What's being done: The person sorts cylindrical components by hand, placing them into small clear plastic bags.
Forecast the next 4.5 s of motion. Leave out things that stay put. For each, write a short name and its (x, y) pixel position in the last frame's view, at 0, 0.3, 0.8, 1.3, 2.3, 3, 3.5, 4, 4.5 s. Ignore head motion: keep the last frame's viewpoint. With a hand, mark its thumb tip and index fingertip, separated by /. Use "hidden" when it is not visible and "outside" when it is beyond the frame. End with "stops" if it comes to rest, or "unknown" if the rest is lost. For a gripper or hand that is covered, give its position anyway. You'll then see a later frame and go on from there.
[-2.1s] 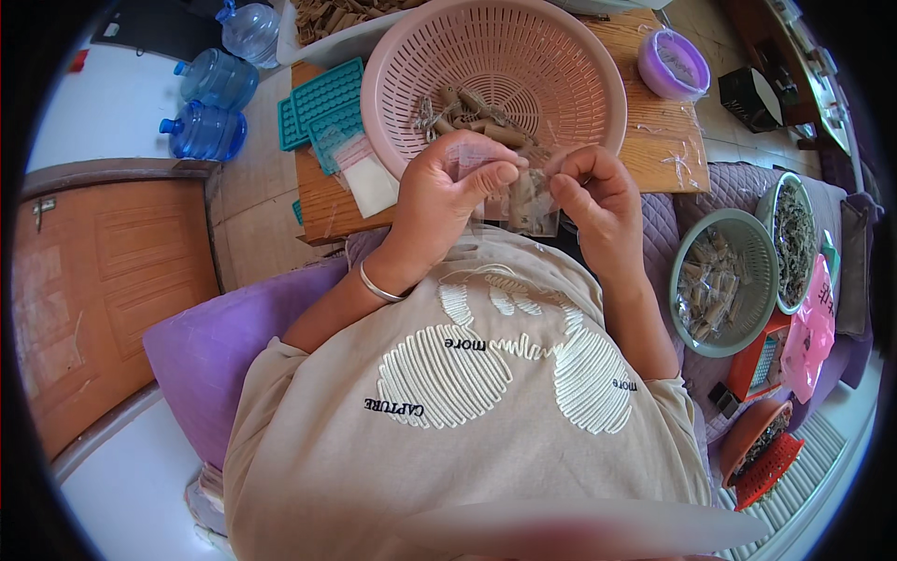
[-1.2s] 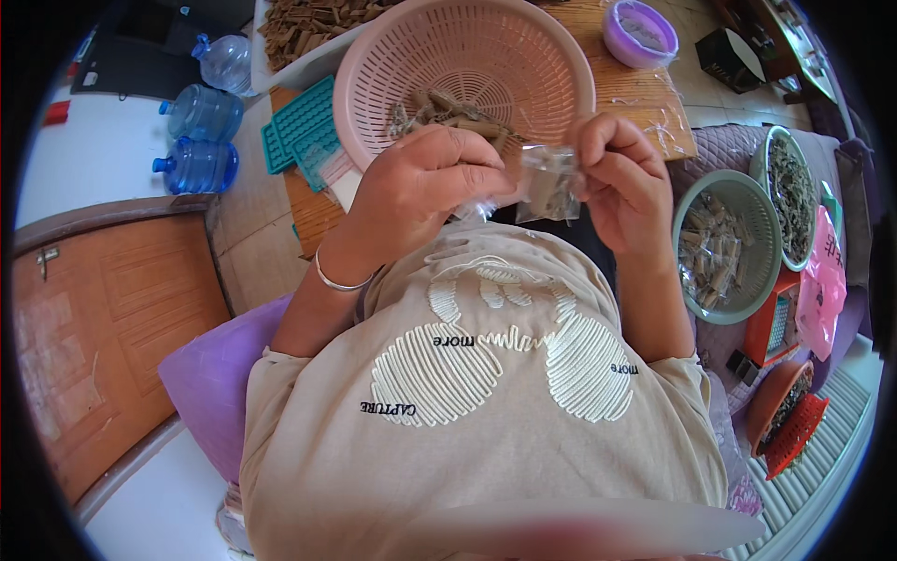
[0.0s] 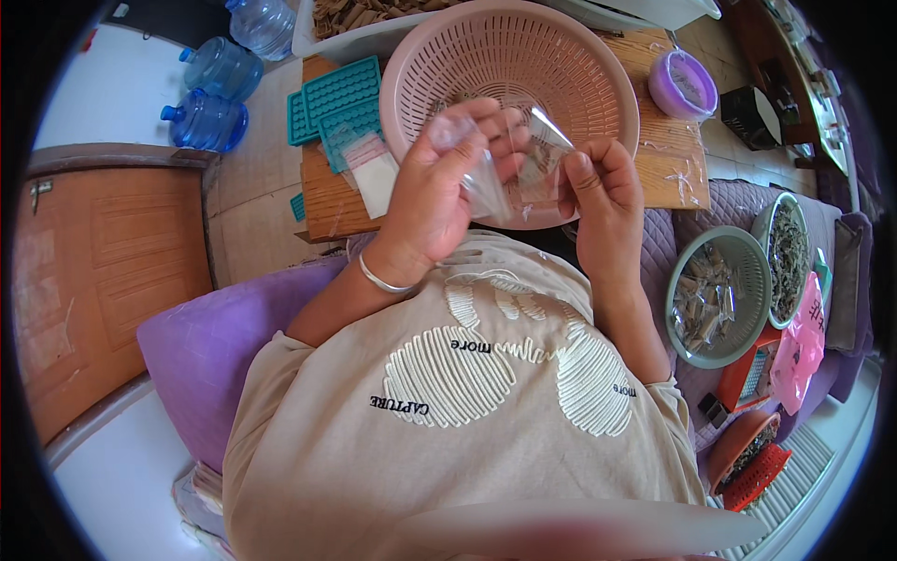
bunch of empty clear plastic bags: (469, 168) (461, 152) (449, 170) (499, 223) (414, 114) (505, 120) (464, 144) (467, 150) (452, 124)
small clear plastic bag: (544, 151) (529, 177) (544, 161) (543, 212) (413, 54) (508, 57) (509, 45) (515, 44) (504, 45)
left hand: (481, 133)/(490, 107) (510, 153)/(500, 121) (508, 186)/(497, 146) (509, 232)/(520, 213) (460, 112)/(424, 77) (550, 136)/(526, 93) (476, 79)/(478, 64) (480, 81)/(485, 63) (483, 86)/(473, 63)
right hand: (571, 156)/(567, 162) (564, 166)/(556, 170) (547, 182)/(574, 141) (556, 209)/(582, 154) (511, 84)/(511, 82) (553, 64)/(538, 49) (531, 140)/(522, 117) (533, 140)/(534, 126) (549, 134)/(551, 129)

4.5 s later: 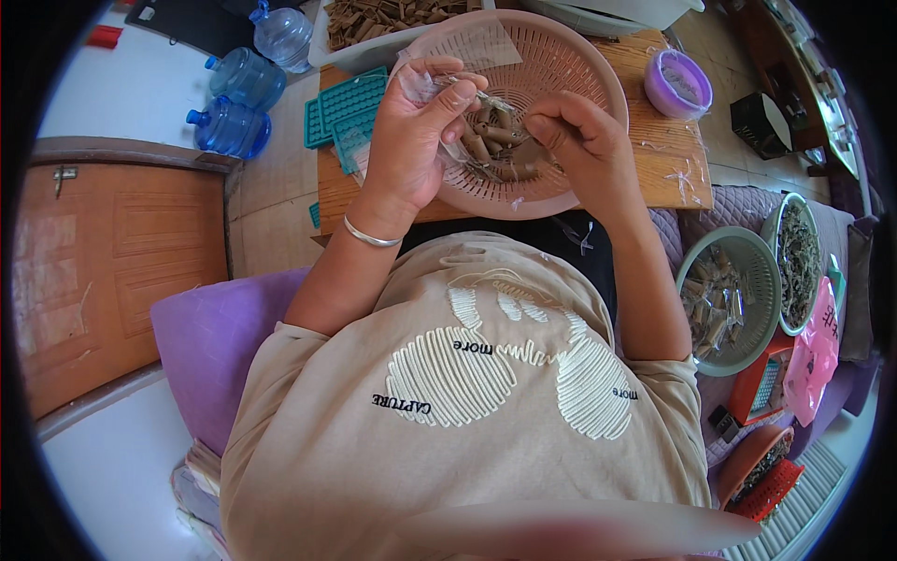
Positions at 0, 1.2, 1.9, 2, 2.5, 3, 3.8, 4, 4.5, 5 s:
bunch of empty clear plastic bags: (440, 119) (441, 157) (448, 132) (447, 128) (449, 127) (445, 124) (441, 125) (467, 125) hidden hidden
small clear plastic bag: (484, 46) (477, 69) (492, 39) (486, 37) (499, 87) (500, 87) (492, 81) (475, 79) (503, 125) (515, 115)
dried herb sprigs: (492, 101) (474, 136) (515, 100) (514, 99) (510, 138) (512, 133) (508, 137) (502, 143) (503, 152) (505, 161)
brown cylindrical sticks: hidden (538, 162) (475, 184) (465, 187) hidden hidden (509, 153) (503, 162) (497, 180) (507, 178)
left hand: (465, 84)/(459, 65) (448, 105)/(448, 91) (474, 83)/(466, 62) (480, 85)/(461, 60) (496, 141)/(482, 110) (494, 134)/(473, 109) (486, 128)/(471, 102) (486, 139)/(479, 100) (475, 173)/(491, 137) (504, 144)/(509, 138)
right hand: (533, 126)/(535, 122) (553, 98)/(542, 96) (494, 153)/(493, 128) (482, 165)/(482, 147) (532, 130)/(539, 105) (533, 139)/(545, 118) (532, 138)/(522, 127) (524, 144)/(522, 141) (517, 167)/(507, 152) (533, 161)/(520, 152)

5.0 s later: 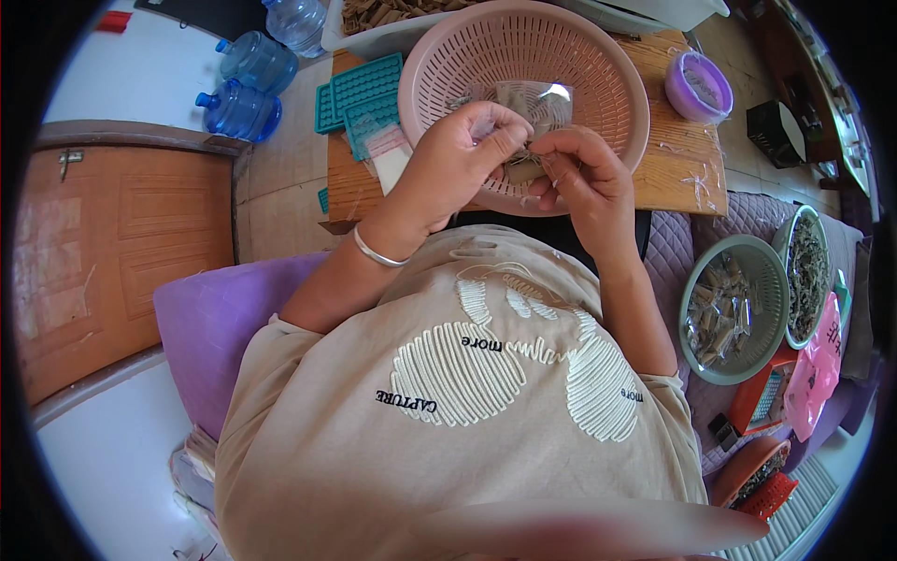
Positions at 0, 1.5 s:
dried herb sprigs: (523, 154) (603, 101)
brown cylindrical sticks: (524, 173) (613, 128)
right hand: (552, 156)/(539, 147) (616, 146)/(629, 133)

